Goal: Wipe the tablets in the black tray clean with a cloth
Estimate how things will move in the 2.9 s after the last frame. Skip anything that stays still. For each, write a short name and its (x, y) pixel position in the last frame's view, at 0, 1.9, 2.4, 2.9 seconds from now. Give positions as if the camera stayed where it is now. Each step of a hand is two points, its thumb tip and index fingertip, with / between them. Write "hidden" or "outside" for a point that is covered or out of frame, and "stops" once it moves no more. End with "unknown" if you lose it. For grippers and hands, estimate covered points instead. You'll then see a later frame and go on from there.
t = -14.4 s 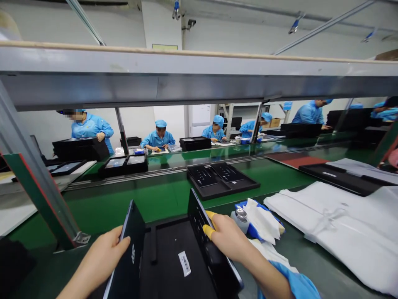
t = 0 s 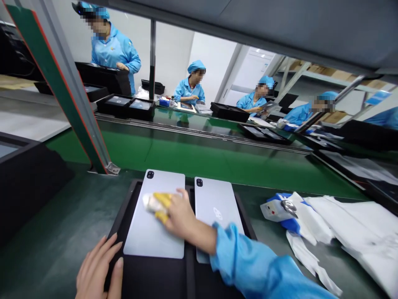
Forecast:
silver-gray tablet: (218, 218) (218, 218) (218, 218) (245, 220)
folded white wiping cloth: (154, 203) (291, 244) (315, 260) (315, 260)
right hand: (156, 216)/(153, 198) (286, 247)/(286, 235) (193, 216)/(188, 203) (244, 232)/(235, 197)

